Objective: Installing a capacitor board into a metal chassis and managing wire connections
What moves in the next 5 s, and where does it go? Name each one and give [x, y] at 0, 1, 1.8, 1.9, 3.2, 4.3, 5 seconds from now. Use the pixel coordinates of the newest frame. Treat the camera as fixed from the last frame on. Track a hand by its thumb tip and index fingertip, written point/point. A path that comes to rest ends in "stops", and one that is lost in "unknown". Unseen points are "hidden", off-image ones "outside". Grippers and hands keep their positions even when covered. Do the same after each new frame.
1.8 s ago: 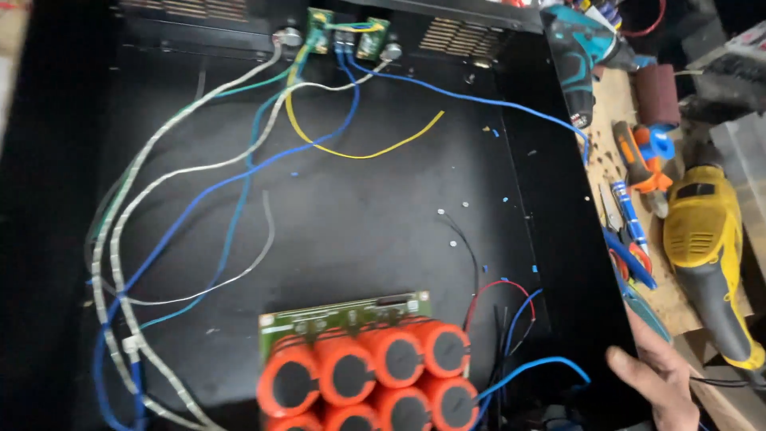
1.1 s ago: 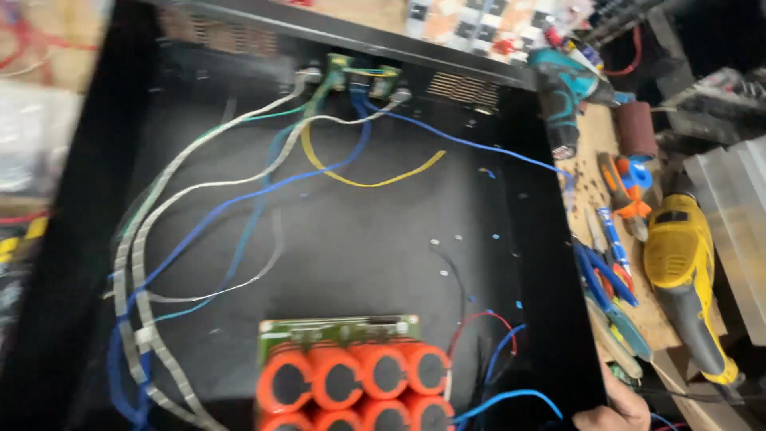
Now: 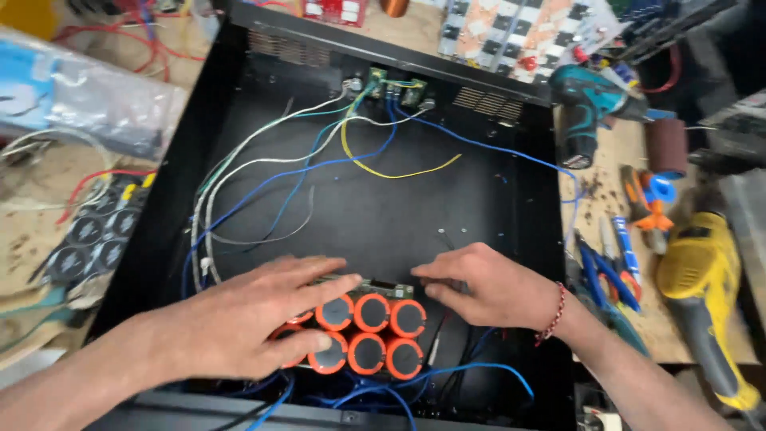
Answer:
left hand: [325, 335]/[357, 274] [293, 315]/[318, 323] [272, 332]/[306, 341] [269, 333]/[296, 352] [278, 333]/[304, 343] [265, 335]/[296, 344] [248, 330]/[259, 343]
right hand: [429, 293]/[411, 278] [424, 357]/[410, 371] [436, 360]/[410, 366] [435, 360]/[412, 367] [425, 352]/[402, 350] [529, 314]/[527, 283] [516, 333]/[520, 286]

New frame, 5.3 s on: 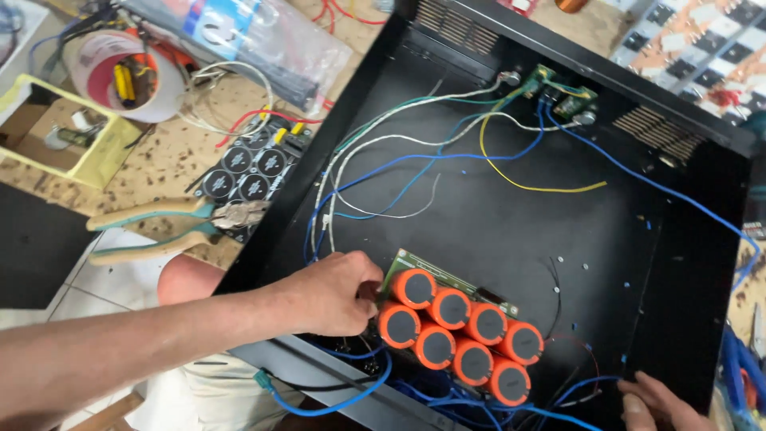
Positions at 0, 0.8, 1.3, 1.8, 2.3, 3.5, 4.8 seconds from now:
left hand: [358, 303]/[365, 315] [365, 306]/[368, 315] [358, 303]/[370, 317] [350, 304]/[358, 312] [344, 302]/[360, 311] [356, 319]/[374, 319] [363, 324]/[377, 313]
right hand: [624, 403]/[633, 368] [642, 396]/[643, 364] [643, 389]/[648, 358] [627, 399]/[632, 366] [628, 394]/[631, 364] [624, 405]/[630, 370] [630, 393]/[632, 362]

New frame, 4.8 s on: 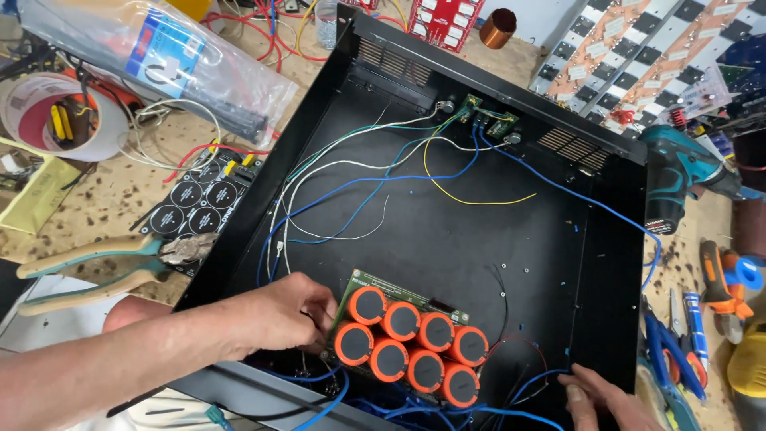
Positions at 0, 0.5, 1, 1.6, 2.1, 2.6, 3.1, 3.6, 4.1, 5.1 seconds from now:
left hand: [318, 347]/[332, 334] [292, 334]/[326, 335] [305, 321]/[334, 321] [293, 328]/[326, 327] [303, 324]/[323, 317] [307, 327]/[314, 329] [306, 322]/[321, 324] [316, 320]/[324, 318] [320, 322]/[319, 327] [316, 313]/[322, 312]
right hand: [573, 384]/[573, 356] [570, 383]/[575, 356] [572, 389]/[574, 357] [572, 414]/[569, 358] [579, 411]/[572, 359] [576, 411]/[571, 360] [563, 397]/[557, 354] [564, 389]/[564, 356] [576, 384]/[574, 361] [567, 380]/[563, 356]

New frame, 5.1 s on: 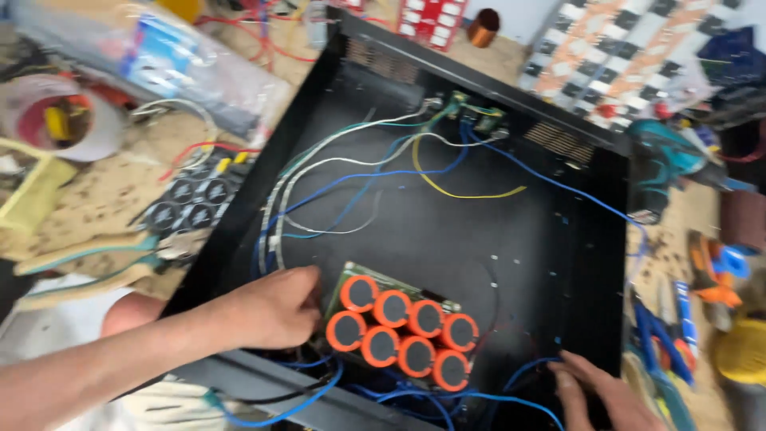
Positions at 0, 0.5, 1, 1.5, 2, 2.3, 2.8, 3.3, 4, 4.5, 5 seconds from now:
left hand: [313, 308]/[319, 308] [309, 311]/[315, 311] [307, 311]/[310, 307] [377, 343]/[407, 304] [380, 349]/[406, 302] [377, 361]/[404, 318] [386, 396]/[431, 340] [412, 420]/[461, 352] [328, 368]/[376, 339] unknown
right hand: [562, 370]/[557, 347] [562, 372]/[563, 341] [556, 376]/[560, 351] [491, 394]/[479, 347] [477, 406]/[465, 357] [472, 423]/[452, 371] [534, 401]/[510, 365] [533, 402]/[531, 412] [486, 415]/[494, 415] unknown

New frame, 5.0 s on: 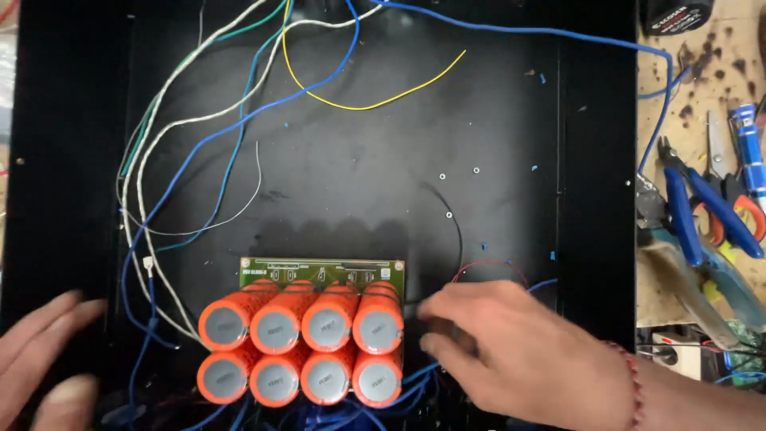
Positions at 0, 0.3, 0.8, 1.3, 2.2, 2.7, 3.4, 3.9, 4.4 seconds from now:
left hand: [98, 382]/[112, 302] [203, 353]/[225, 297] [231, 376]/[279, 341] [238, 383]/[290, 317] [234, 367]/[283, 333] [233, 372]/[287, 327] [233, 375]/[286, 318] [233, 373]/[286, 325] [236, 373]/[288, 324]
right hand: [430, 345]/[438, 348] [418, 336]/[422, 359] [434, 354]/[424, 364] [428, 358]/[433, 362] [428, 357]/[421, 353] [426, 355]/[419, 353] [426, 355]/[416, 349] [426, 355]/[411, 346] [429, 357]/[419, 337]

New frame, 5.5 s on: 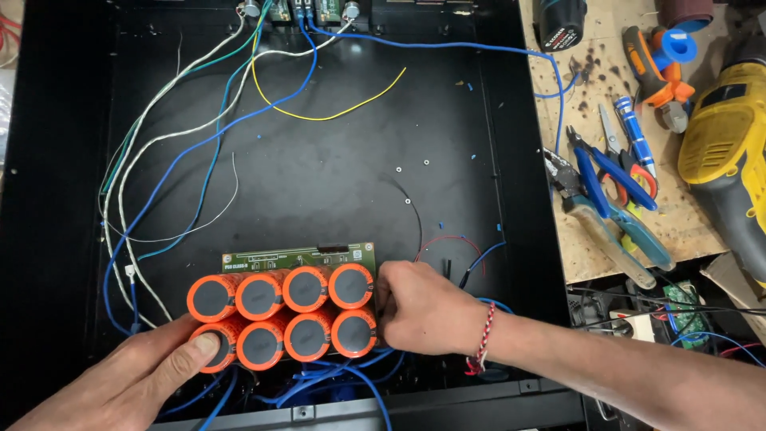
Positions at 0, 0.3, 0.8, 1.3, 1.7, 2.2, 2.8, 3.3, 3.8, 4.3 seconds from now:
left hand: [218, 336]/[263, 303] [218, 337]/[263, 306] [219, 339]/[263, 306] [216, 337]/[263, 309] [216, 338]/[261, 304] [218, 338]/[264, 305] [220, 340]/[270, 307] [217, 342]/[265, 311] [253, 334]/[219, 247] [337, 354]/[369, 282]
right hand: [394, 321]/[385, 316] [396, 319]/[384, 312] [392, 322]/[386, 314] [393, 322]/[385, 312] [392, 322]/[382, 308] [387, 324]/[379, 304] [401, 313]/[386, 310] [394, 319]/[380, 308] [393, 319]/[391, 317] [418, 316]/[423, 325]

